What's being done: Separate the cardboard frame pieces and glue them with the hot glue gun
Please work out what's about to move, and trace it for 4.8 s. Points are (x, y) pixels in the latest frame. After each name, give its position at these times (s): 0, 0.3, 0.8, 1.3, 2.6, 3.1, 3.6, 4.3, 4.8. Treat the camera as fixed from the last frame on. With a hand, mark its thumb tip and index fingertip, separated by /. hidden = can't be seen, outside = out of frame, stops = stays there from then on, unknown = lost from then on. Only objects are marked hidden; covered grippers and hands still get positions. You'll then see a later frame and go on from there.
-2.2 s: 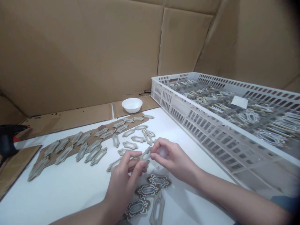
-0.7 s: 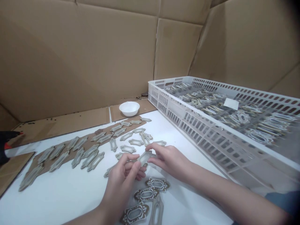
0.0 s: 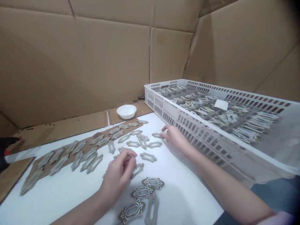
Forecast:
small gray cardboard frame: (142, 142) (143, 142) (146, 143) (144, 145) (146, 153) (146, 149) stops
left hand: (133, 159)/(135, 158) (136, 144)/(142, 141) (141, 142)/(146, 139) (140, 143)/(142, 144) (148, 157)/(147, 161) (145, 156)/(145, 160) (144, 156)/(144, 160) (146, 158)/(143, 152) (146, 156)/(145, 152)
right hand: (160, 134)/(162, 134) (155, 130)/(156, 135) (157, 135)/(155, 134) (155, 140)/(153, 136) (147, 153)/(147, 151) (150, 149)/(148, 150) (150, 150)/(149, 152) (150, 150)/(149, 151) (150, 150)/(152, 151)

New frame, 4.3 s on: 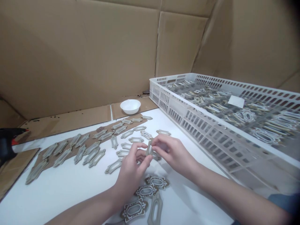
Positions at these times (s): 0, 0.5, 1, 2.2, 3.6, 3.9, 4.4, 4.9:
small gray cardboard frame: (150, 148) (150, 147) (142, 142) (148, 146) stops
small patterned cardboard frame: (146, 134) (146, 134) (146, 134) (151, 136) (149, 158) (149, 159) (148, 160) (146, 149)
left hand: (151, 155)/(147, 149) (151, 153)/(149, 149) (139, 146)/(141, 143) (149, 136)/(150, 136) (149, 162)/(147, 155) (150, 165)/(147, 157) (149, 164)/(147, 158) (146, 155)/(141, 149)
right hand: (155, 147)/(154, 148) (154, 147)/(157, 149) (159, 130)/(162, 137) (161, 132)/(162, 133) (151, 147)/(158, 149) (151, 149)/(158, 152) (149, 152)/(158, 151) (156, 142)/(152, 140)

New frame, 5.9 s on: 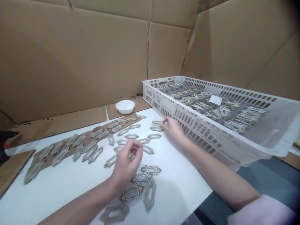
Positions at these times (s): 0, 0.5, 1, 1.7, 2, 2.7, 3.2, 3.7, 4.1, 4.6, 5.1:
ornate patterned cardboard frame: (151, 169) (151, 169) (152, 170) (155, 168) (155, 161) (143, 146) (141, 148) (141, 151) (142, 148) (142, 144) (153, 144)
left hand: (141, 149)/(141, 150) (139, 149)/(140, 149) (147, 175)/(152, 168) (149, 169)/(153, 166) (148, 164)/(151, 165) (142, 152)/(140, 144) (143, 152)/(141, 145) (144, 155)/(144, 147) (144, 152)/(142, 144) (141, 148)/(141, 143) (144, 155)/(145, 154)
right hand: (162, 126)/(163, 123) (159, 122)/(161, 125) (155, 131)/(155, 128) (149, 138)/(148, 136) (148, 138)/(150, 137) (148, 135)/(146, 139) (147, 144)/(147, 143) (146, 146)/(147, 145) (149, 140)/(149, 138) (148, 146)/(143, 140) (159, 144)/(158, 142)

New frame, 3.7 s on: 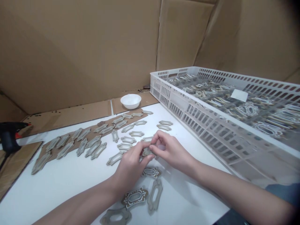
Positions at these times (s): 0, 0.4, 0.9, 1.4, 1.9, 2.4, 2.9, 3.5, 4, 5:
ornate patterned cardboard frame: (147, 151) (147, 148) (147, 144) (160, 143) (162, 142) hidden hidden hidden hidden hidden
ornate patterned cardboard frame: (150, 172) (150, 172) (150, 172) (150, 172) (154, 173) (156, 170) (135, 146) (146, 149) stops
left hand: (149, 155)/(150, 147) (149, 153)/(148, 144) (146, 148)/(146, 142) (149, 157)/(150, 155) (158, 177)/(157, 171) (153, 167)/(157, 168) (140, 142)/(140, 135) (147, 148)/(148, 148) (147, 148)/(146, 153) (149, 154)/(149, 147)
right hand: (153, 146)/(154, 146) (156, 140)/(156, 138) (155, 146)/(149, 139) (166, 145)/(165, 142) (167, 144)/(166, 139) (158, 140)/(157, 138) (155, 139)/(154, 139) (152, 148)/(155, 145) (151, 144)/(154, 146) (151, 147)/(158, 149)

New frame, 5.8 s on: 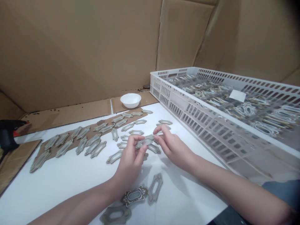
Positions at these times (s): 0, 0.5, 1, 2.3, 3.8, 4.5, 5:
ornate patterned cardboard frame: (146, 142) (147, 143) (171, 117) (169, 123) stops
long gray cardboard frame: (155, 187) (155, 187) (156, 185) (154, 172) (148, 145) (150, 146) (149, 149)
left hand: (146, 145)/(144, 141) (146, 145)/(145, 141) (167, 190)/(168, 183) (158, 170)/(167, 164) (144, 141)/(142, 144) (148, 146)/(149, 144) (153, 151)/(155, 141)
right hand: (157, 137)/(156, 136) (151, 147)/(149, 141) (177, 121)/(178, 118) (173, 125)/(174, 121) (157, 136)/(156, 137) (153, 141)/(156, 139) (153, 143)/(156, 143)

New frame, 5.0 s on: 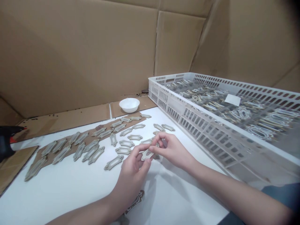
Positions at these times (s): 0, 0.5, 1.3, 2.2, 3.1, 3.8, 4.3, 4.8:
large ornate patterned cardboard frame: (135, 201) (135, 201) (135, 201) hidden (155, 172) (141, 152) (140, 147) (141, 144)
long gray cardboard frame: (147, 154) (146, 152) (146, 151) (163, 129) (168, 132) hidden hidden hidden
left hand: (151, 156)/(153, 146) (148, 154)/(148, 148) (147, 153)/(147, 148) (141, 193)/(148, 186) (155, 170)/(157, 162) (141, 149)/(143, 145) (141, 155)/(147, 151) (146, 161)/(152, 153)
right hand: (151, 148)/(154, 148) (150, 151)/(154, 152) (149, 149)/(156, 147) (165, 131)/(169, 129) (169, 137)/(175, 135) (160, 144)/(155, 137) (158, 142)/(152, 132) (150, 152)/(145, 144)

